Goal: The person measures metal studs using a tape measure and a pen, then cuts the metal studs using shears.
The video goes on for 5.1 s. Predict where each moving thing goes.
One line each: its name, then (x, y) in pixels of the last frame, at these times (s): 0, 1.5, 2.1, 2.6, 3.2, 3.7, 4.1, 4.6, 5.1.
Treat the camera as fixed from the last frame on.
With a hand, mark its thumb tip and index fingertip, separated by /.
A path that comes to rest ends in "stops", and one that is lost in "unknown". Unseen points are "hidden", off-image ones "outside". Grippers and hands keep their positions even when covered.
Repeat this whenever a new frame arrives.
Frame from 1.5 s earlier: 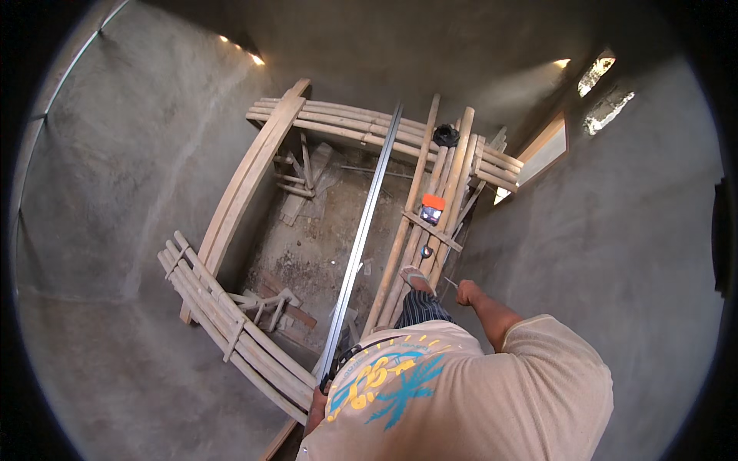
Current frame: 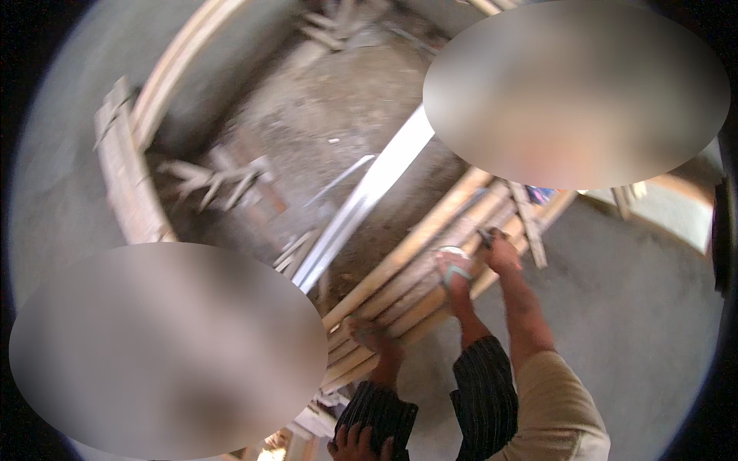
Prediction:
blue and black tape measure with yellow blade: (485, 237) outside outside hidden hidden hidden hidden hidden hidden
left hand: (394, 440)/(372, 429) outside outside outside unknown

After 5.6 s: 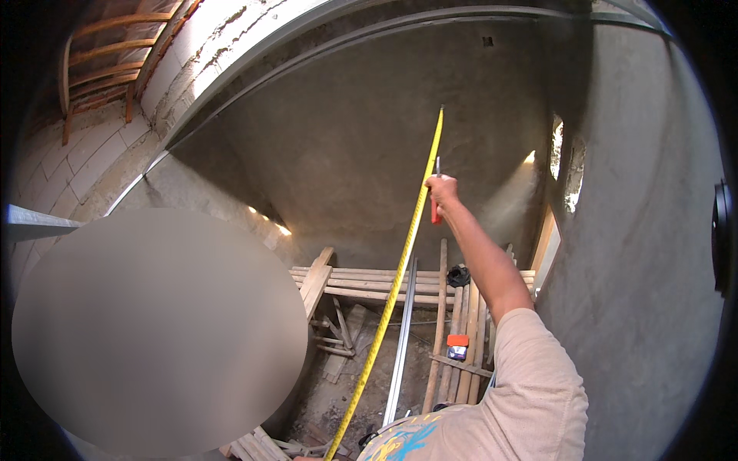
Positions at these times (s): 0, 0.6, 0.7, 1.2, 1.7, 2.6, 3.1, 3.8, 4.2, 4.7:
blue and black tape measure with yellow blade: (326, 458) (341, 393) (343, 385) (299, 420) (281, 415) (290, 397) (260, 393) (196, 394) (184, 394) (138, 430)
red-handled metal shears: (436, 198) (388, 227) (382, 222) (377, 144) (373, 118) (369, 109) (365, 105) (356, 87) (356, 91) (369, 164)
left hand: outside (340, 365)/(350, 373) (339, 356)/(349, 363) (297, 422)/(305, 419) (281, 435)/(289, 438) (274, 389)/(278, 387) (243, 382)/(249, 388) (172, 362)/(180, 365) (160, 361)/(166, 365) (109, 387)/(119, 400)
right hand: (426, 181)/(428, 183) (374, 214)/(377, 213) (370, 208)/(374, 209) (366, 128)/(370, 130) (364, 102)/(367, 104) (358, 94)/(360, 95) (354, 88)/(358, 91) (345, 69)/(350, 72) (344, 75)/(346, 77) (354, 149)/(357, 154)

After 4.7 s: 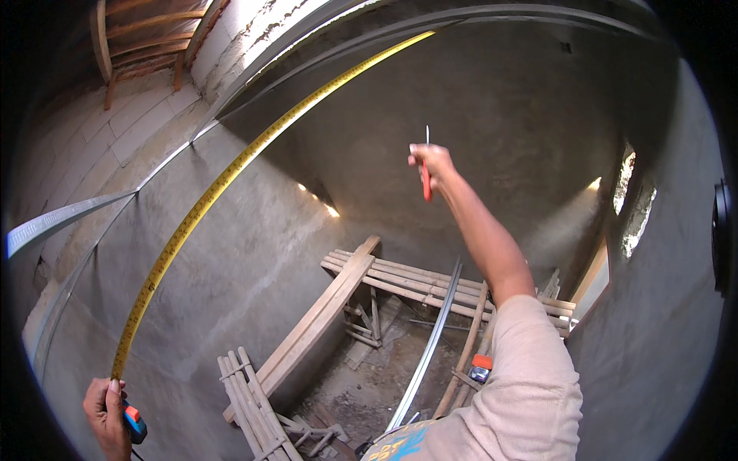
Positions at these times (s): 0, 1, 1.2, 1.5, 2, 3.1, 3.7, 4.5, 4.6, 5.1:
blue and black tape measure with yellow blade: (134, 422) outside hidden hidden hidden hidden hidden hidden hidden hidden
red-handled metal shears: (427, 168) (443, 375) (437, 388) (428, 400) (437, 403) (415, 412) outside outside outside hidden
left hand: (111, 382)/(119, 392) (104, 447)/(102, 441) unknown
right hand: (411, 148)/(414, 154) (421, 374)/(425, 375) (415, 385)/(418, 387) (406, 397)/(413, 395) (411, 402)/(417, 400) (396, 410)/(401, 413) outside outside outside unknown

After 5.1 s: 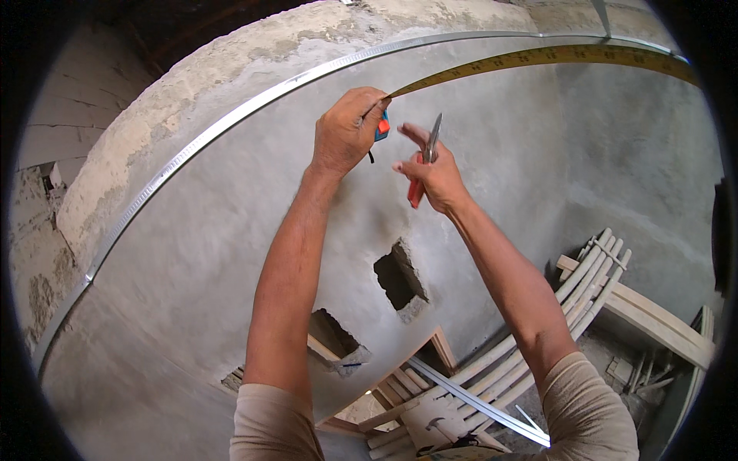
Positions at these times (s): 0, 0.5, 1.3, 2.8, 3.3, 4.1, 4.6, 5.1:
blue and black tape measure with yellow blade: (381, 127) (372, 120) (474, 291) (400, 228) (394, 231) (396, 226) (408, 229) (433, 249)
red-handled metal shears: (424, 161) (391, 142) (493, 285) (416, 216) (409, 217) (411, 212) (429, 213) (452, 236)
left hand: (385, 103)/(384, 97) (366, 91)/(369, 85) (371, 71)/(370, 67) (344, 46)/(351, 38) (349, 41)/(358, 36) (347, 37)/(358, 35) (341, 35)/(347, 26) (343, 36)/(348, 29)
right hand: (400, 166)/(409, 134) (364, 143)/(374, 108) (477, 312)/(471, 270) (392, 212)/(397, 224) (387, 214)/(386, 223) (388, 211)/(386, 218) (405, 216)/(404, 221) (430, 241)/(426, 240)

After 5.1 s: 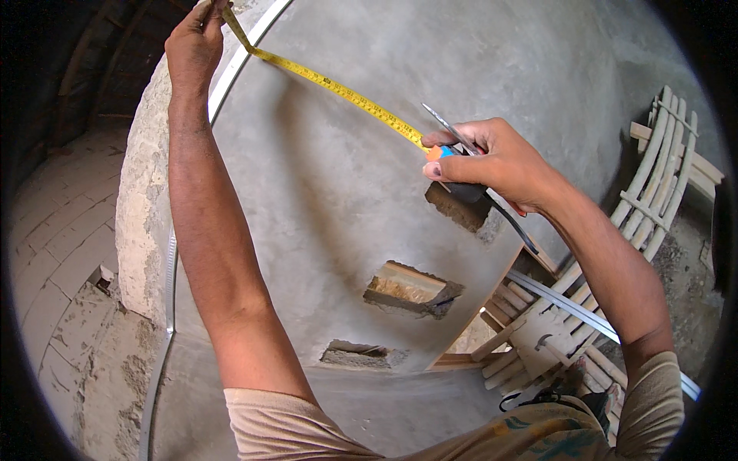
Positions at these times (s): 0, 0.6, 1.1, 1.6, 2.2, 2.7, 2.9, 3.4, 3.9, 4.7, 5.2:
blue and black tape measure with yellow blade: (457, 175) (494, 195) (509, 206) (597, 307) (615, 455) outside outside outside outside outside outside
red-handled metal shears: (472, 151) (511, 172) (527, 184) (607, 291) (633, 456) outside outside hidden outside outside outside
left hand: (219, 11)/(221, 1) (223, 13)/(226, 5) (232, 14)/(235, 8) (370, 43)/(372, 27) (623, 359)/(613, 356) (634, 387)/(624, 380) (626, 352)/(617, 352) (615, 345)/(610, 334) (609, 348)/(609, 343) (601, 341)/(601, 335) (611, 349)/(611, 343)
right hand: (437, 173)/(443, 166) (477, 196)/(472, 170) (490, 210)/(485, 183) (589, 307)/(583, 284) (630, 449)/(622, 449) outside outside unknown

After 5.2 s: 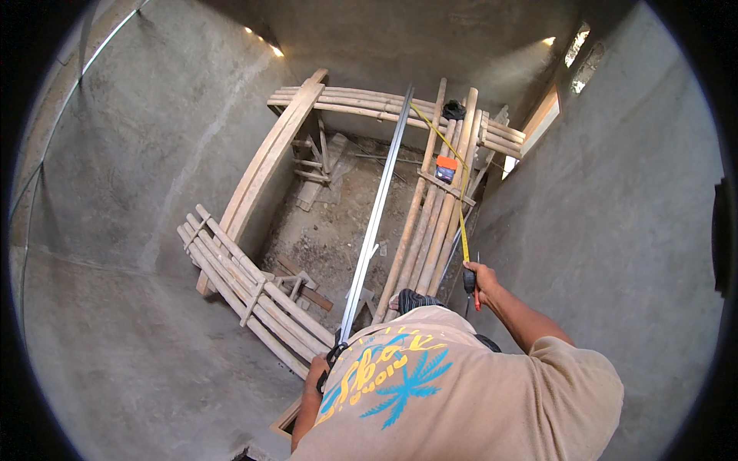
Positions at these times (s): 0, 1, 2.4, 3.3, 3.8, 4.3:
blue and black tape measure with yellow blade: (469, 280) (442, 275) (392, 295) (324, 339) (317, 391) (311, 436)
red-handled metal shears: (477, 288) (454, 288) (410, 295) (399, 279) (397, 268) (397, 271)
left hand: (333, 355)/(332, 354) (457, 274)/(441, 267) (403, 275)/(402, 285) (340, 318)/(339, 323) (323, 373)/(322, 377) (314, 423)/(316, 420)
right hand: (465, 262)/(469, 270) (447, 257)/(444, 258) (399, 263)/(402, 271) (389, 260)/(390, 263) (385, 250)/(385, 253) (390, 254)/(387, 257)

